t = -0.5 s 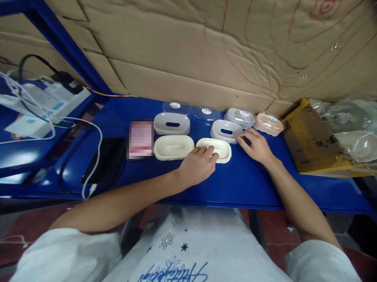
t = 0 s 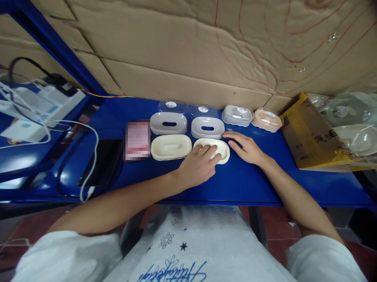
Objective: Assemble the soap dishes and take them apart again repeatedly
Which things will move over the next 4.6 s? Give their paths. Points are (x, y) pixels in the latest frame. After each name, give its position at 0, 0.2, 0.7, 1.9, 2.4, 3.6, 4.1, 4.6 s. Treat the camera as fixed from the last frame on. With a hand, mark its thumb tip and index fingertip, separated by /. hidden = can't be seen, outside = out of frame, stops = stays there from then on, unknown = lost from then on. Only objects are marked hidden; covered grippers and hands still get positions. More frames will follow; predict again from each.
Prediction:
cream soap dish base: (211, 150) (211, 151) (211, 142) stops
cream soap dish base: hidden hidden hidden (225, 155) (226, 159) (225, 154) (232, 166) (230, 162)
gray slotted soap tray: (237, 117) (237, 117) (236, 119) (225, 153) (225, 156) (225, 149) (232, 158) (225, 150)
clear soap dish lid: (239, 112) (239, 112) (237, 115) (239, 120) (235, 121) (232, 117) stops
left hand: (212, 163)/(216, 158) (213, 164)/(219, 160) (220, 170)/(224, 167) (224, 161)/(215, 135) (228, 169)/(219, 137) (226, 155)/(217, 136) (228, 169)/(221, 143) (227, 165)/(226, 141)
right hand: (230, 143)/(221, 137) (233, 139)/(224, 133) (234, 129)/(236, 106) (233, 131)/(234, 112) (236, 134)/(232, 115) (232, 163)/(219, 141) (238, 169)/(226, 151) (227, 172)/(218, 138)

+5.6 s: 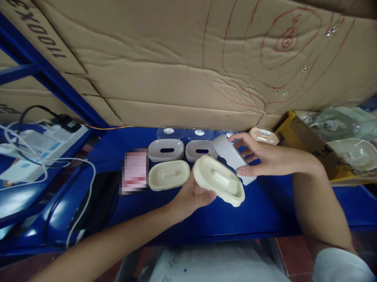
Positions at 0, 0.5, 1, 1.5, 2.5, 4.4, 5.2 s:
cream soap dish base: (219, 180) (229, 197) (229, 197) (239, 171) (255, 182) stops
peach slotted soap tray: (264, 138) (264, 138) (264, 138) (264, 138) (264, 138) hidden (223, 195)
left hand: (220, 194)/(217, 159) (228, 224)/(226, 171) (230, 225)/(226, 171) (231, 209)/(214, 159) (227, 208)/(231, 204) (231, 209)/(225, 164) (233, 231)/(234, 195)

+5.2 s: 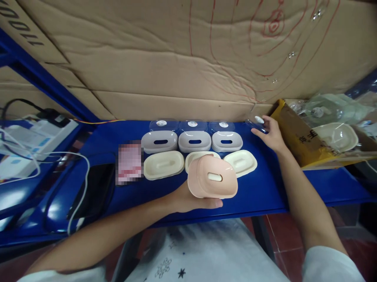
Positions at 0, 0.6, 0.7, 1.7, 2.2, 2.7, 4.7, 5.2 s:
cream soap dish base: (214, 178) (215, 179) (215, 179) (216, 166) (215, 165) (214, 164) (218, 173) (219, 171)
peach slotted soap tray: (213, 177) (214, 178) (214, 177) (215, 163) (211, 163) (213, 162) hidden (257, 142)
clear soap dish lid: (258, 124) (247, 127) stops
left hand: (223, 209)/(225, 179) (225, 209)/(227, 185) (225, 207)/(226, 182) (217, 178)/(209, 145) (213, 171)/(209, 154) (210, 176)/(206, 151) (210, 179)/(215, 165) (215, 181)/(217, 157)
right hand: (251, 130)/(263, 115) (248, 134)/(251, 121) (248, 131)/(251, 119) (221, 185)/(212, 154) (219, 173)/(213, 157) (214, 181)/(212, 152) unknown

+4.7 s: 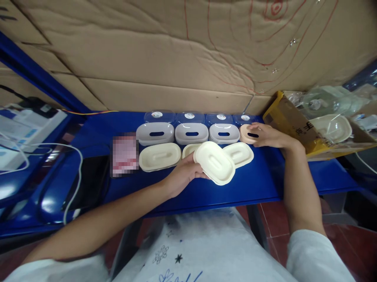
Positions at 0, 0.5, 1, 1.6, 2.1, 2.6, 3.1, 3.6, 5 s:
cream soap dish base: (214, 163) (215, 161) (267, 152) stops
gray slotted soap tray: (156, 133) (156, 133) (156, 133) (156, 133) (156, 133) (156, 133) (156, 133) (157, 133) (162, 152)
left hand: (206, 170)/(211, 156) (211, 171)/(213, 149) (218, 193)/(234, 190) (232, 167)/(232, 164) (224, 166)/(230, 162) (194, 161)/(204, 155) (160, 141)/(162, 134) (156, 142)/(161, 138) (162, 164)/(165, 163)

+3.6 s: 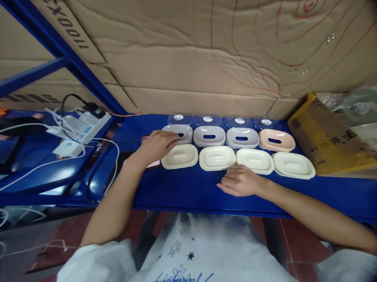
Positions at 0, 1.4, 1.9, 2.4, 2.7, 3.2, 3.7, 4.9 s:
gray slotted soap tray: (178, 135) (181, 152) (180, 153) (180, 150) (181, 150) (181, 150) (182, 153) (182, 154)
left hand: (177, 142)/(181, 139) (180, 163)/(183, 163) (180, 164)/(181, 164) (178, 160)/(181, 161) (180, 161)/(183, 161) (178, 157)/(183, 156) (181, 162)/(185, 161) (183, 166)/(186, 163)
right hand: (218, 184)/(229, 187) (220, 171)/(215, 167) stops

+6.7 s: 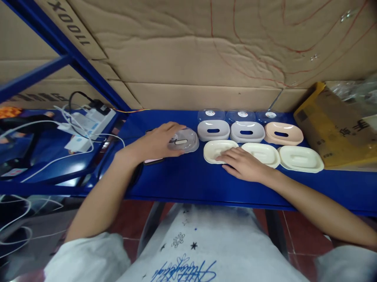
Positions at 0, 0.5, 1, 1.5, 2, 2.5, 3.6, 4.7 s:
cream soap dish base: (220, 151) (220, 151) (220, 151) (220, 151) (220, 151) (220, 151) (210, 154) (210, 165)
gray slotted soap tray: (181, 143) (181, 142) (185, 140) (183, 127) (179, 116) (176, 115) stops
gray slotted soap tray: (213, 130) (213, 130) (213, 130) (213, 130) (213, 130) (213, 130) (214, 131) (210, 153)
clear soap dish lid: (182, 138) (182, 138) (185, 136) (184, 123) (180, 112) (174, 111) stops
left hand: (183, 151)/(188, 129) (186, 149)/(189, 129) (194, 148)/(191, 127) (192, 136)/(191, 115) (186, 120)/(185, 105) (198, 133)/(202, 120) (202, 166)/(207, 143) (201, 171)/(206, 134)
right hand: (223, 167)/(216, 161) (223, 167)/(217, 162) (223, 167)/(217, 161) (223, 167)/(216, 161) (223, 167)/(216, 162) (223, 168)/(215, 162) (223, 144)/(218, 127) (218, 166)/(214, 148)

